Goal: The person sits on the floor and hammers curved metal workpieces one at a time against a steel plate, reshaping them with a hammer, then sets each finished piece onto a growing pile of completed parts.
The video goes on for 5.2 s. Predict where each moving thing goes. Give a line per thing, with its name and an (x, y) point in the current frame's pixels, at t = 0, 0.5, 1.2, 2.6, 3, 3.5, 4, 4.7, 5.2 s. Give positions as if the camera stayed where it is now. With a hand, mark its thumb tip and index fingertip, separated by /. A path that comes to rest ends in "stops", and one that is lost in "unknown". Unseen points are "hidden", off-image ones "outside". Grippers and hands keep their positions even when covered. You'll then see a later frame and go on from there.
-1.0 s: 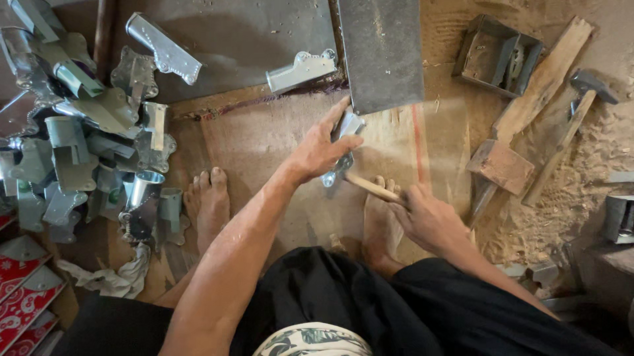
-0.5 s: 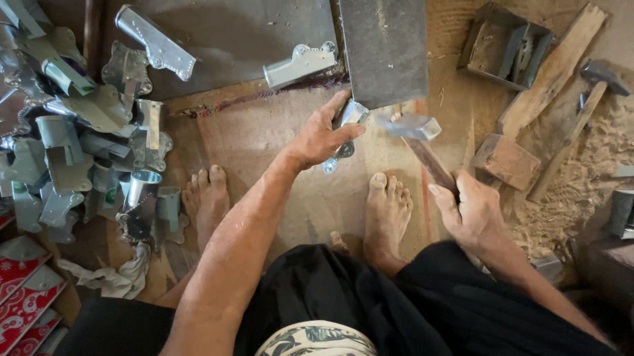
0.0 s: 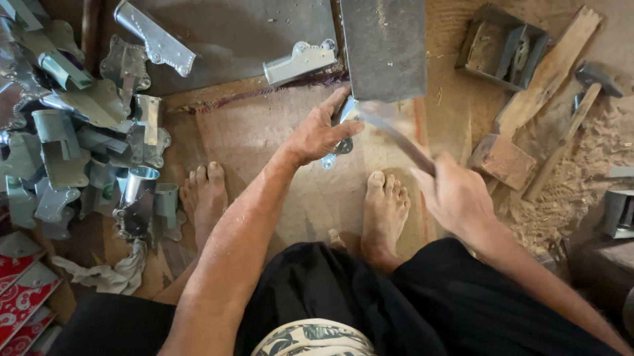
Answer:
wooden-handled hammer: (398, 138) (403, 141) (482, 102) (351, 192) stops
curved shiny metal bracket: (343, 129) (340, 127) (342, 122) (84, 64) (172, 77) stops
curved shiny metal bracket: (300, 62) (300, 62) (300, 62) (300, 62) (302, 60) (228, 45) (274, 101) (279, 121) (330, 148)
small dark rivet: hidden hidden hidden hidden hidden hidden (415, 93) (364, 103) hidden
left hand: (361, 128)/(358, 88) (359, 127)/(354, 91) (357, 124)/(348, 86) (187, 50)/(148, 2) (287, 90)/(274, 55) (186, 27)/outside (265, 78)/(280, 74) (279, 96)/(289, 93) (349, 152)/(353, 100)
right hand: (417, 173)/(437, 175) (417, 178)/(435, 185) (444, 145)/(454, 146) (462, 107)/(458, 98) (494, 34)/(495, 20) (512, 32)/(518, 29) (402, 91)/(401, 80) (355, 106)/(366, 96) (356, 140)/(353, 146)

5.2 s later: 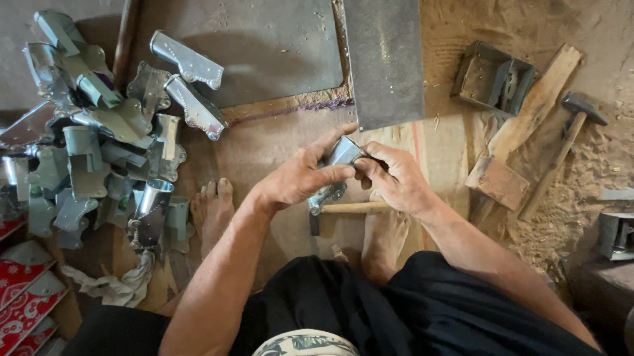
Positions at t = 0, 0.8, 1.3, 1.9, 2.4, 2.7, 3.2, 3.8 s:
wooden-handled hammer: (349, 208) (362, 211) (566, 177) (436, 152) (410, 150) (406, 149) (418, 161) (503, 229)
curved shiny metal bracket: (335, 170) (346, 161) (347, 152) (348, 149) stops
left hand: (352, 174)/(356, 127) (360, 158)/(352, 117) (362, 150)/(354, 114) (363, 149)/(361, 112) stops
right hand: (358, 163)/(356, 168) (381, 224)/(385, 208) (506, 165)/(510, 166) (430, 167)/(440, 169) (412, 177)/(423, 178) (413, 175)/(429, 178) (407, 178)/(424, 177) (429, 172)/(424, 173)

